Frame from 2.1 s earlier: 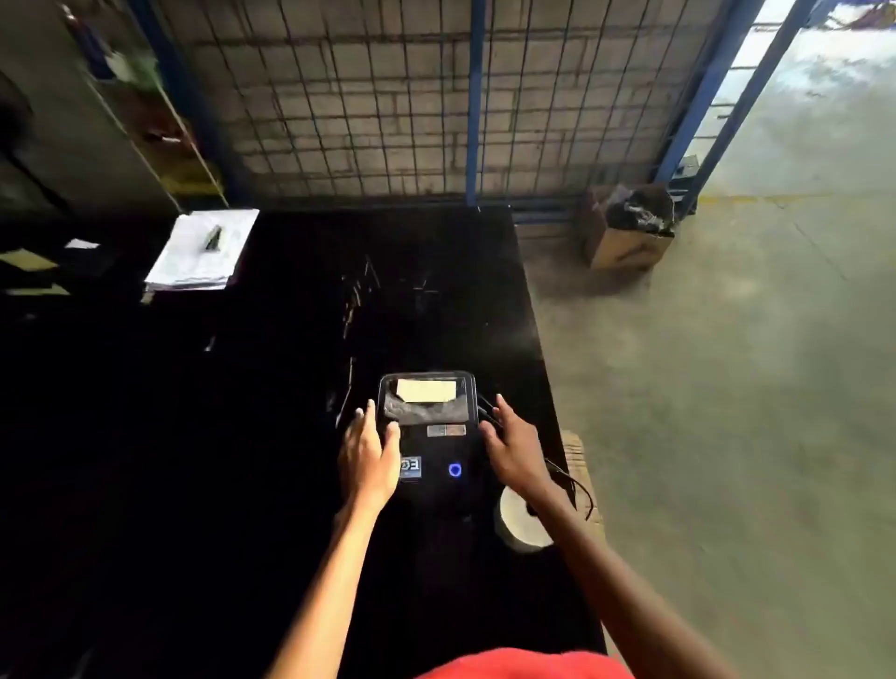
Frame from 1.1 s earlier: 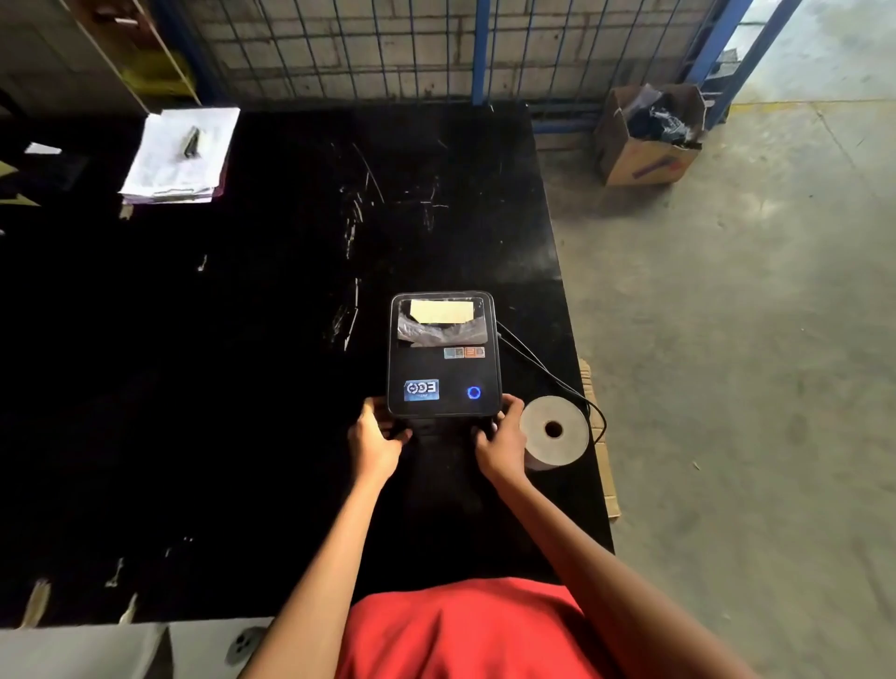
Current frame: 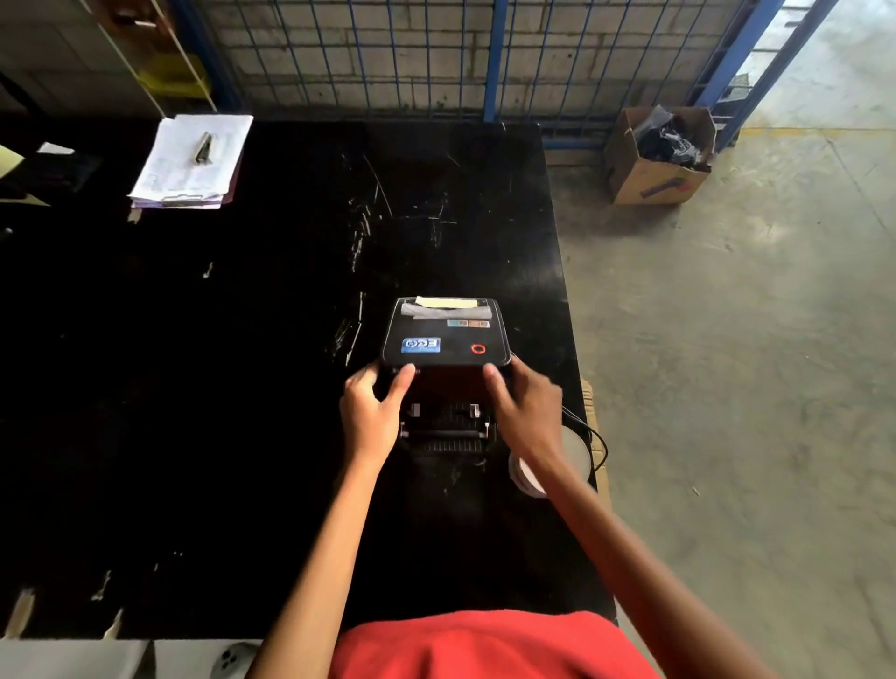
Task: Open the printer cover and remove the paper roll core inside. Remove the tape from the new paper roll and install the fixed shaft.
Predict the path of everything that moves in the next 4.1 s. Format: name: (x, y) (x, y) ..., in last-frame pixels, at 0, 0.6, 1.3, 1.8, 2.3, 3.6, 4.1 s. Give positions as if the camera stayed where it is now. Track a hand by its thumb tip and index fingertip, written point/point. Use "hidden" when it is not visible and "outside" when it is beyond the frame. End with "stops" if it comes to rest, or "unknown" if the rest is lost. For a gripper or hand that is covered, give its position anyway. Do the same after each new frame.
black label printer with hinged cover: (447, 350) (447, 298) stops
brown cardboard roll core: hidden (444, 356) (443, 353) (441, 350) (463, 383) (526, 531) (467, 536)
black roll spindle with fixed flange: hidden (477, 353) (475, 353) (475, 351) (485, 388) (549, 530) (538, 528)
black detachable spindle flange: hidden (411, 354) (410, 352) (409, 348) (421, 374) (442, 516) hidden
left hand: (411, 367)/(399, 372) (394, 285)/(389, 269) (398, 373)/(397, 352) (406, 363)/(401, 345) (422, 387)/(422, 381) (452, 519)/(441, 491) (455, 549)/(458, 519)
right hand: (488, 367)/(487, 357) (508, 271)/(507, 259) (480, 372)/(483, 349) (480, 361)/(481, 348) (510, 388)/(506, 393) (580, 531)/(569, 523) (579, 532)/(565, 523)

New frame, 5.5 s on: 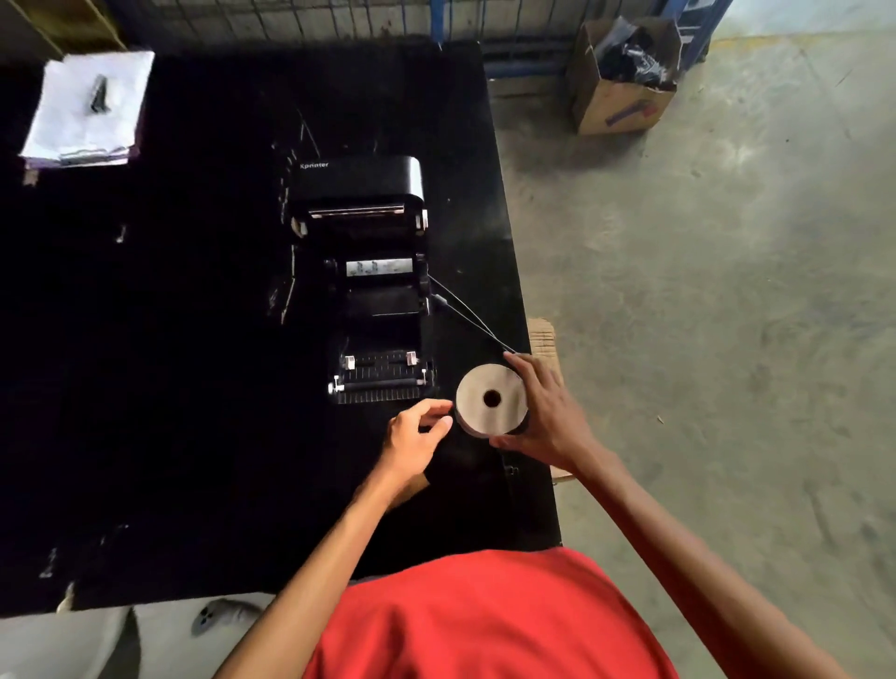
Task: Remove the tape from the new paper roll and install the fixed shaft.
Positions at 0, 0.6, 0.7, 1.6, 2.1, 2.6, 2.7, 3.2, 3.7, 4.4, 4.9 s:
white paper roll: (491, 400) (500, 406) (506, 406) (451, 363) (443, 373) (443, 382) (443, 382) (443, 382) (417, 388) (396, 381) (411, 391)
blue tape strip: hidden hidden (475, 418) (445, 344) (439, 362) (448, 374) (445, 374) (444, 376) (500, 337) (486, 412) (487, 415)
left hand: (445, 420)/(450, 404) (467, 404)/(466, 392) (474, 396)/(472, 382) (443, 408)/(399, 319) (436, 420)/(380, 328) (439, 429)/(383, 333) (438, 427)/(382, 332) (439, 425)/(379, 335) (417, 432)/(368, 353) (399, 413)/(350, 346) (413, 427)/(369, 356)
right hand: (490, 443)/(509, 354) (492, 434)/(506, 365) (501, 431)/(518, 363) (496, 358)/(489, 286) (437, 334)/(424, 322) (449, 334)/(440, 344) (451, 331)/(443, 344) (442, 347)/(434, 340) (512, 327)/(512, 327) (488, 407)/(498, 395) (514, 419)/(510, 415)

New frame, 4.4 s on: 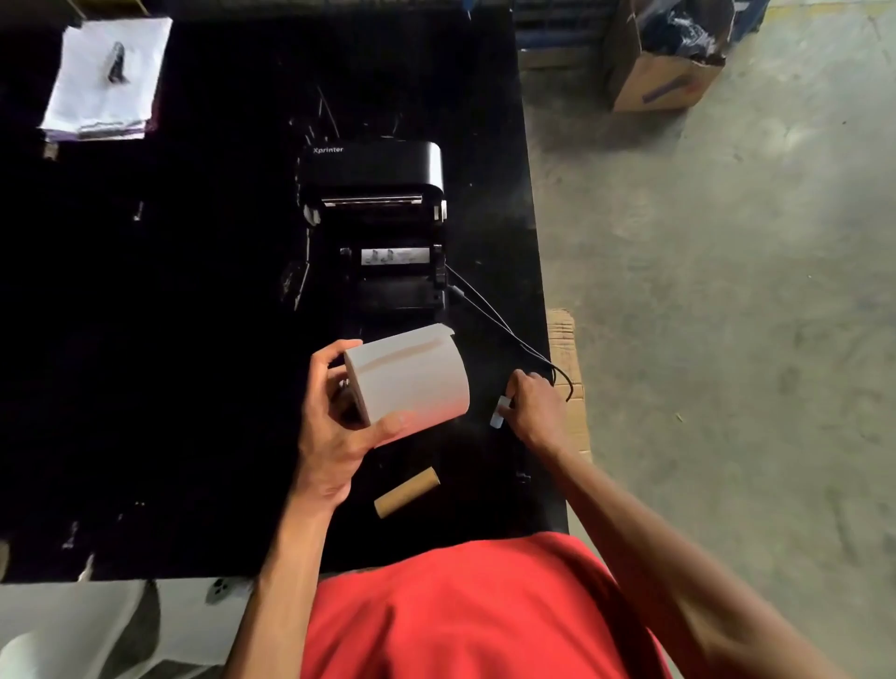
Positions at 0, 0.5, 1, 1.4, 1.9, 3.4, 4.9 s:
black roll spindle with fixed flange: (490, 479) (490, 479) (489, 481) (484, 479) (529, 429) (511, 398) (390, 400)
white paper roll: (407, 382) (422, 398) (417, 439) (396, 459) (396, 450) (399, 420) (458, 415)
left hand: (408, 421)/(360, 347) (421, 438)/(379, 358) (414, 486)/(368, 391) (396, 507)/(346, 413) (390, 497)/(350, 403) (388, 456)/(367, 379) (445, 484)/(436, 363)
right hand: (501, 407)/(513, 395) (528, 421)/(525, 416) (536, 485)/(533, 477) (522, 485)/(522, 484) (581, 450)/(567, 443) (569, 400)/(556, 399) (493, 428)/(469, 394)

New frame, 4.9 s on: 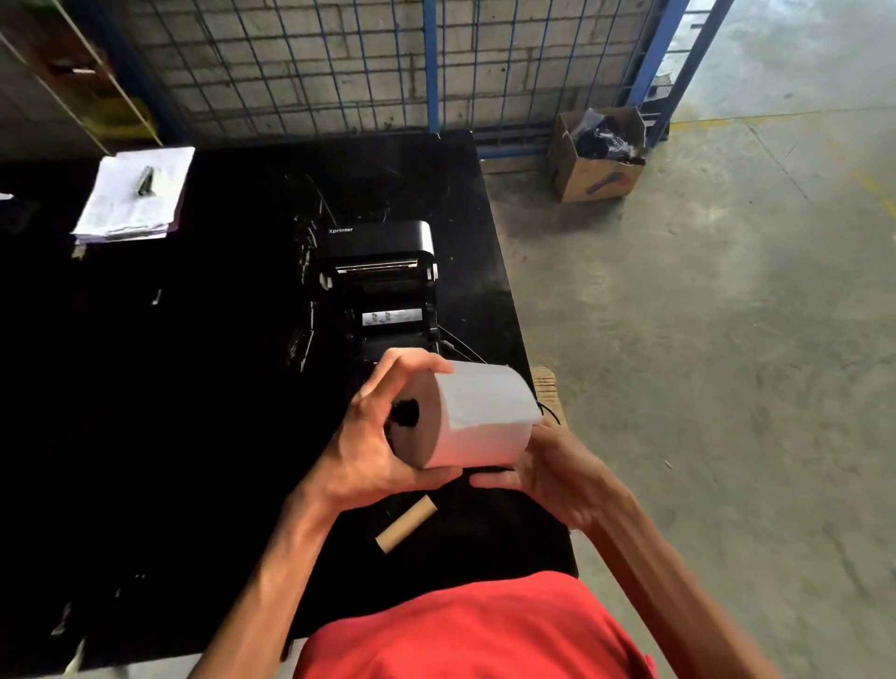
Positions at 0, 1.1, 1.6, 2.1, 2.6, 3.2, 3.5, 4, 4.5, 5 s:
black roll spindle with fixed flange: (406, 413) (459, 396) (490, 386) (471, 379) (453, 395) (399, 398) (405, 397) (405, 392) (405, 387) (428, 367)
black detachable spindle flange: hidden (363, 499) (360, 503) (349, 498) (349, 465) (352, 405) (374, 393) (387, 390) (395, 385) (372, 397)
white paper roll: (465, 416) (500, 392) (517, 385) (502, 376) (490, 390) (447, 392) (455, 391) (459, 383) (456, 383) (434, 383)
left hand: (459, 470)/(446, 365) (373, 500)/(373, 492) (380, 507)/(370, 498) (373, 502)/(352, 489) (353, 469)/(339, 458) (349, 400)/(340, 377) (365, 389)/(351, 372) (378, 387)/(372, 369) (386, 384)/(384, 372) (368, 404)/(361, 379)
right hand: (494, 431)/(471, 405) (527, 404)/(509, 370) (537, 410)/(518, 373) (522, 399)/(504, 359) (514, 404)/(495, 369) (470, 393)/(452, 370) (470, 397)/(455, 370) (470, 392)/(456, 363) (472, 392)/(460, 365) (484, 361)/(468, 356)

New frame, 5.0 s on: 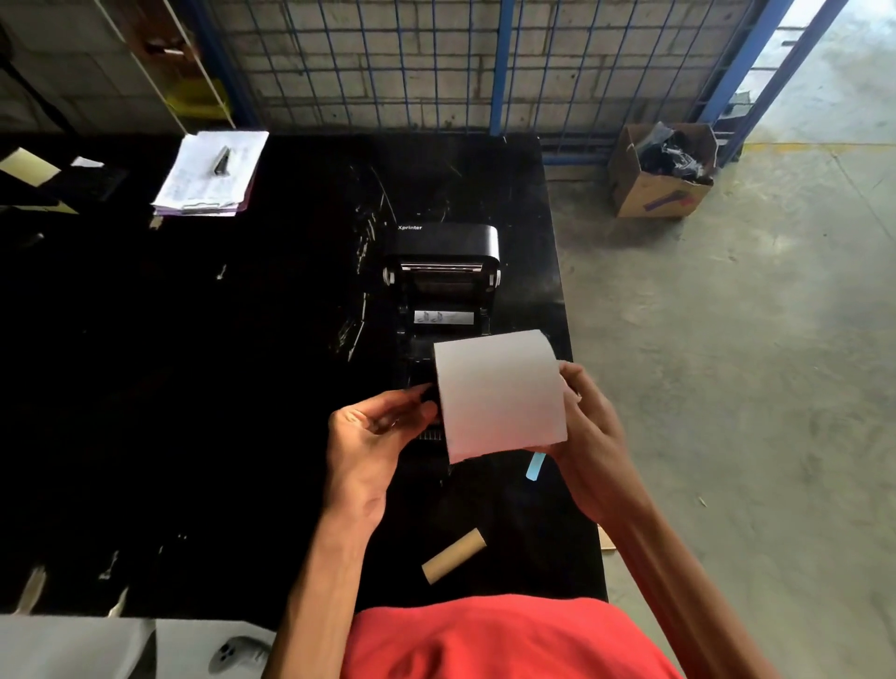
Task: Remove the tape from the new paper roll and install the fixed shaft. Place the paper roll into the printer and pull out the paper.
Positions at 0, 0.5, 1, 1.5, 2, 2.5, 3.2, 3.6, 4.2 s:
black roll spindle with fixed flange: (492, 378) (516, 361) (487, 358) (482, 338) (480, 339) (481, 343) (481, 350) hidden hidden
black detachable spindle flange: (435, 402) (405, 374) (406, 357) (412, 338) (413, 342) (414, 349) hidden hidden hidden
white paper roll: (500, 396) (462, 382) (445, 365) (443, 344) (444, 350) (445, 354) stops
left hand: (434, 409)/(426, 382) (404, 398)/(399, 369) (398, 371)/(397, 343) (404, 344)/(402, 327) (404, 348)/(403, 333) (403, 356)/(405, 342) (408, 383)/(403, 376) (412, 386)/(408, 390) (419, 382)/(408, 385)
right hand: (553, 380)/(534, 372) (515, 374)/(508, 362) (485, 374)/(485, 357) (484, 353)/(481, 337) (481, 361)/(480, 345) (482, 367)/(482, 349) (468, 393)/(477, 381) (460, 384)/(464, 387) (468, 385)/(467, 390)

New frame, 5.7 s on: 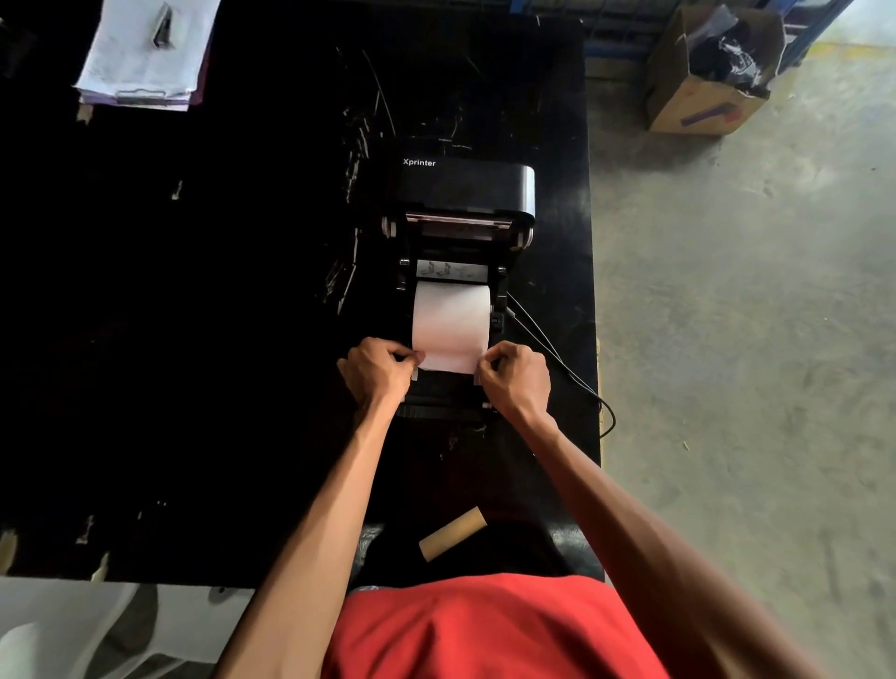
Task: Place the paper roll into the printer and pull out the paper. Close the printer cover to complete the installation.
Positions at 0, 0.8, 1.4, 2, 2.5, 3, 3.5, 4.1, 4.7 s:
left hand: (424, 350)/(410, 353) (441, 398)/(431, 367) (437, 405)/(424, 370) (427, 409)/(421, 382) (423, 405)/(421, 400) (412, 426)/(418, 425) (408, 420)/(402, 435) (411, 462)/(406, 476) (398, 180)/(399, 190)
right hand: (487, 360)/(481, 364) (479, 366)/(484, 373) (469, 388)/(464, 373) (467, 382)/(471, 392) (472, 397)/(473, 402) (471, 419)/(468, 423) (477, 421)/(482, 440) (466, 460)/(473, 479) (538, 172)/(518, 206)

